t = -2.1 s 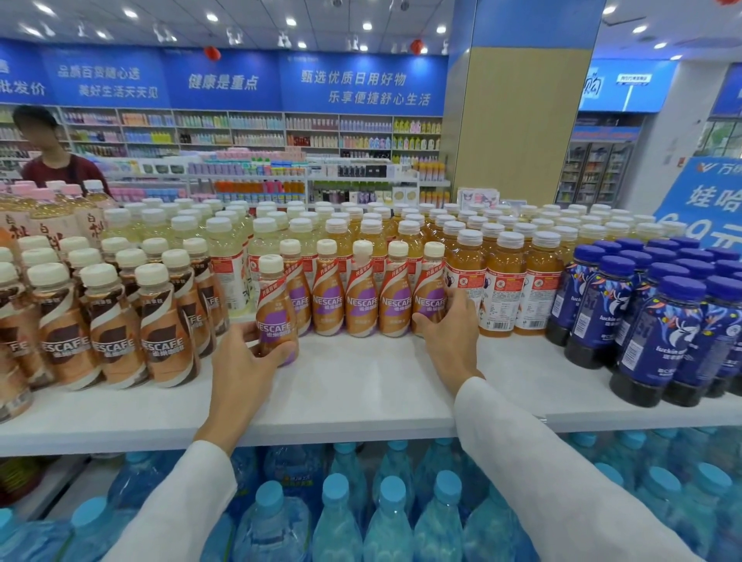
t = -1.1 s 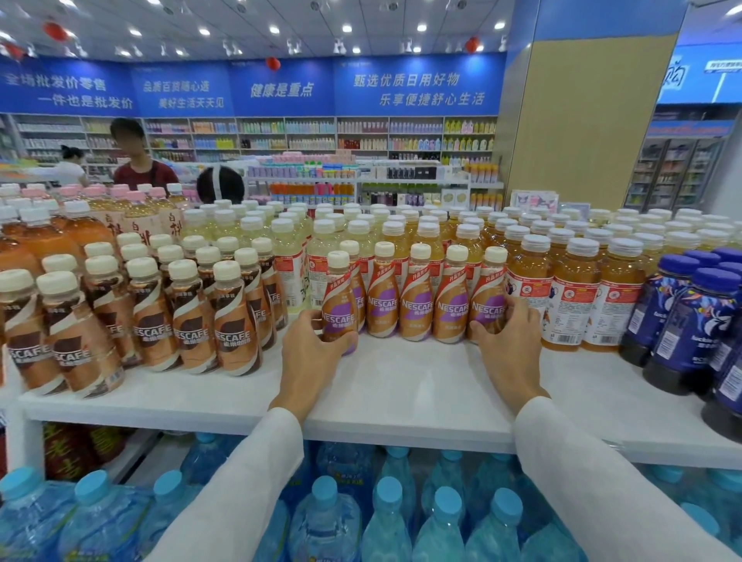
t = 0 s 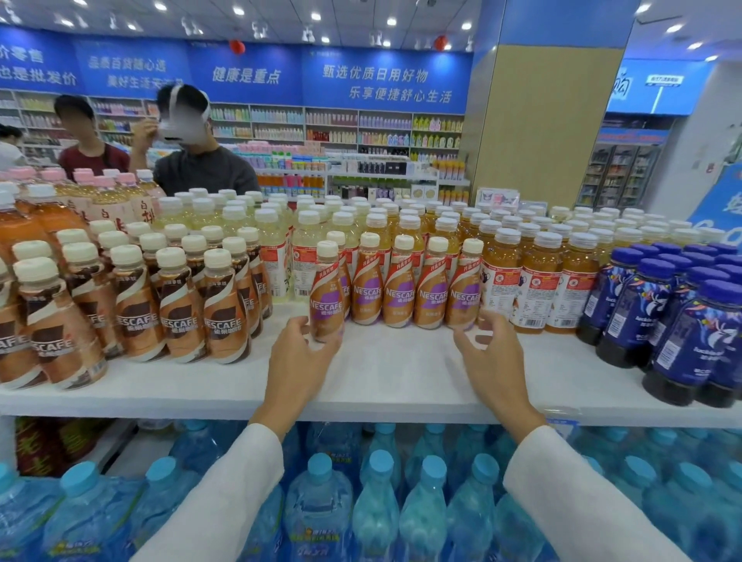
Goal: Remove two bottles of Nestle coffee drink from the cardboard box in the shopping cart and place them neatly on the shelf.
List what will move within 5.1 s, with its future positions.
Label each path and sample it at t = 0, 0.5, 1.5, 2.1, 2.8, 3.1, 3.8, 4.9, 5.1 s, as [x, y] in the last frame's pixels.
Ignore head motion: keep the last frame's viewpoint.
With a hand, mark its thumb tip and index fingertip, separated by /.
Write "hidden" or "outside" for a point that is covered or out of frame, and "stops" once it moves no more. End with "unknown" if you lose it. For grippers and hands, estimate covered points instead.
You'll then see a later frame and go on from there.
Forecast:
purple-label Nescafe bottle: hidden hidden outside outside outside outside hidden [235, 400] outside
left hand: [340, 331]/[307, 316] [311, 519]/[297, 490] unknown
right hand: [458, 329]/[479, 311] [473, 518]/[469, 470] outside outside outside outside outside outside outside

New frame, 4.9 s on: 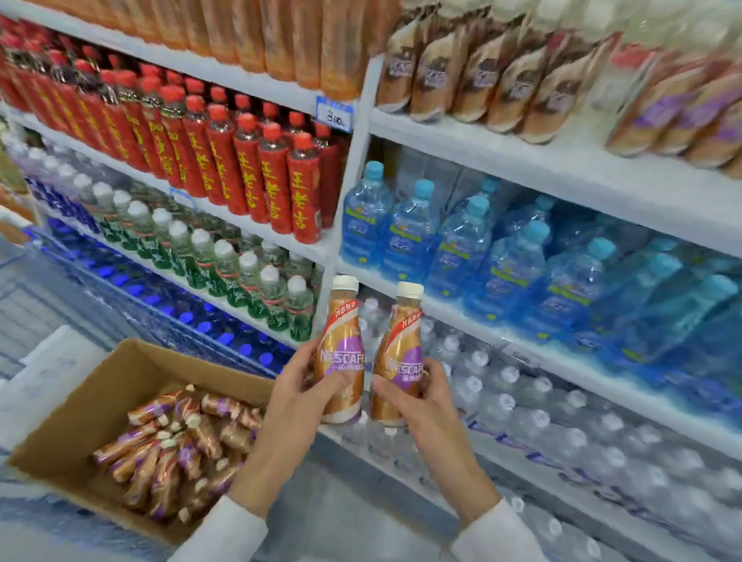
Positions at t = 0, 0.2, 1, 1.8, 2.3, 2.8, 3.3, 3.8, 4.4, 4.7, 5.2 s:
purple-label Nescafe bottle: [655, 110] [655, 110] [655, 110] [655, 110] [655, 110] [655, 110] [655, 110] [655, 110] [655, 110] [655, 110] [634, 110]
purple-label Nescafe bottle: [703, 112] [458, 337] [701, 161] [708, 150] [703, 139] [704, 118] [701, 114] [704, 111] stops
purple-label Nescafe bottle: [399, 356] [520, 350] outside outside outside outside outside stops
left hand: [347, 375]/[339, 339] [459, 364]/[450, 321] outside outside/[715, 132] [728, 177]/[690, 144] [716, 153]/[688, 134] [711, 147]/[678, 134] [710, 145]/[676, 133] [710, 143]/[674, 130] [705, 143]/[670, 130] [647, 139]/[630, 116]
right hand: [370, 385]/[397, 360] [485, 378]/[508, 352] outside outside outside [724, 162]/outside [719, 158]/outside [717, 156]/outside stops

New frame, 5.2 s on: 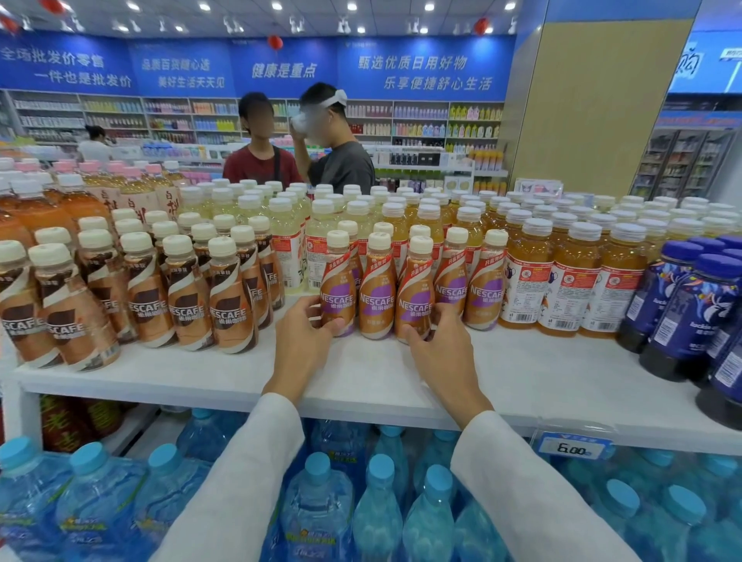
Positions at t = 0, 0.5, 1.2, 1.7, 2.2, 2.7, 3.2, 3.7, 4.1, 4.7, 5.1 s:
left hand: [343, 318]/[326, 297] [347, 318]/[326, 296] [314, 378]/[299, 357] outside unknown
right hand: [405, 321]/[430, 302] [405, 322]/[430, 302] [414, 395]/[420, 365] unknown

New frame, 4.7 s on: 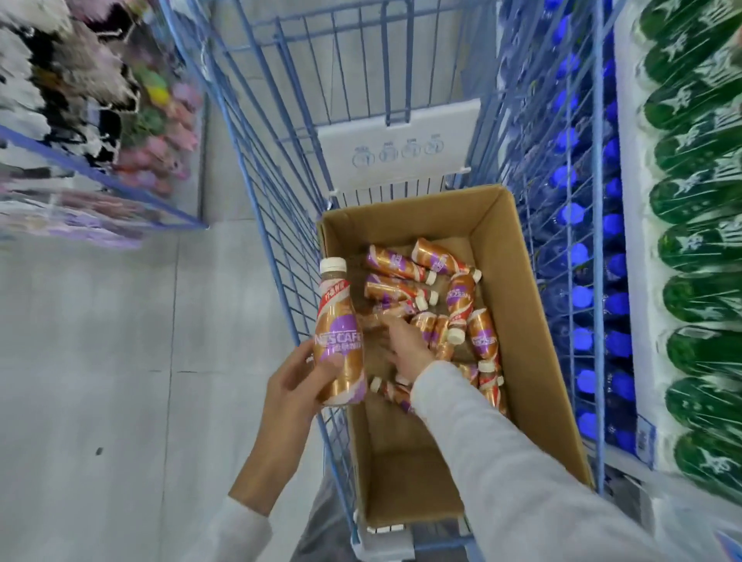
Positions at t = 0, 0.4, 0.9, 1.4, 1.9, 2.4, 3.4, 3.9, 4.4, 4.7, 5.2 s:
purple-label Nescafe bottle: [339, 336] [312, 356] [401, 412] outside hidden hidden hidden hidden hidden hidden hidden
purple-label Nescafe bottle: [392, 311] [388, 315] [491, 424] hidden hidden hidden hidden hidden hidden hidden hidden
left hand: [337, 357]/[331, 334] [310, 377]/[297, 355] [396, 489]/[408, 425] unknown
right hand: [376, 313]/[379, 325] [375, 309]/[383, 324] [491, 446]/[482, 399] unknown

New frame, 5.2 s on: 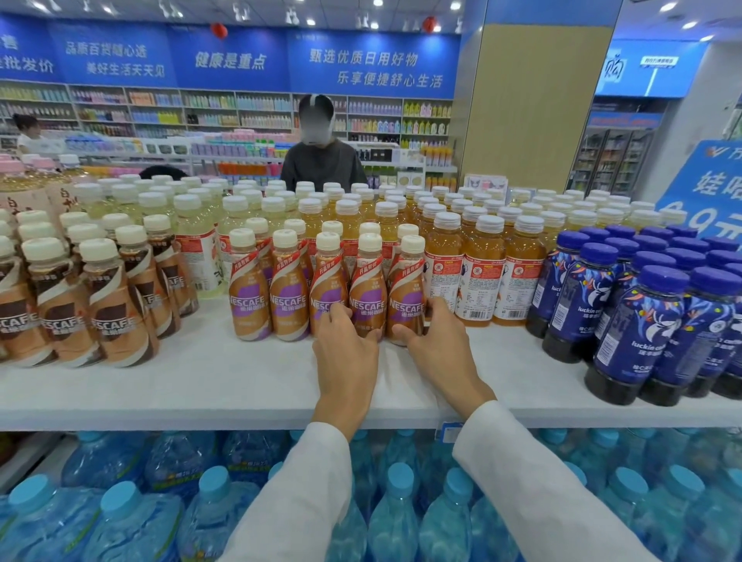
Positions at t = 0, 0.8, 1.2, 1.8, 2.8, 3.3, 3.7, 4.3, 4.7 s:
left hand: [379, 325]/[351, 307] [378, 335]/[350, 320] [283, 510]/[264, 481] unknown
right hand: [392, 323]/[418, 297] [396, 353]/[413, 317] [369, 485]/[367, 454] outside outside outside outside outside outside

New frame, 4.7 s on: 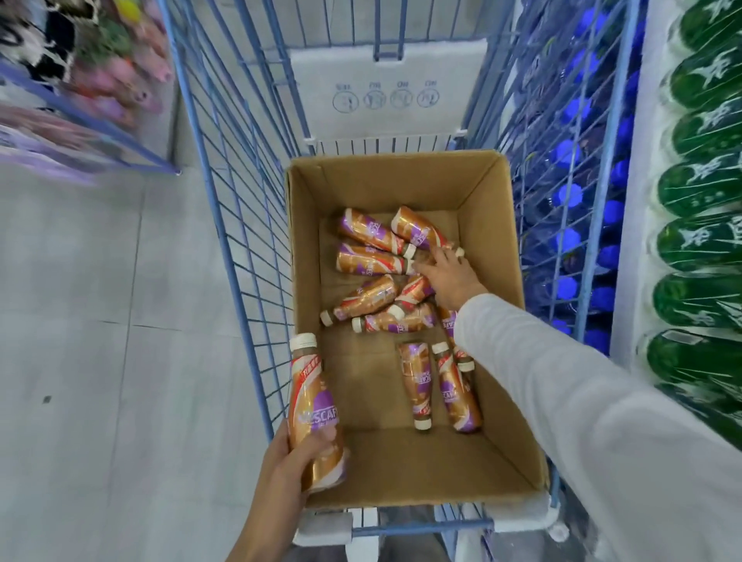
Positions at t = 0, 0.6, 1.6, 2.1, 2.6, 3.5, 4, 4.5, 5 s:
purple-label Nescafe bottle: [314, 414] [322, 395] hidden hidden hidden hidden hidden hidden hidden
purple-label Nescafe bottle: [419, 289] [444, 302] hidden hidden hidden hidden hidden hidden hidden
left hand: [339, 434]/[323, 413] [340, 437]/[332, 388] unknown
right hand: [433, 292]/[416, 261] [421, 315]/[441, 299] unknown

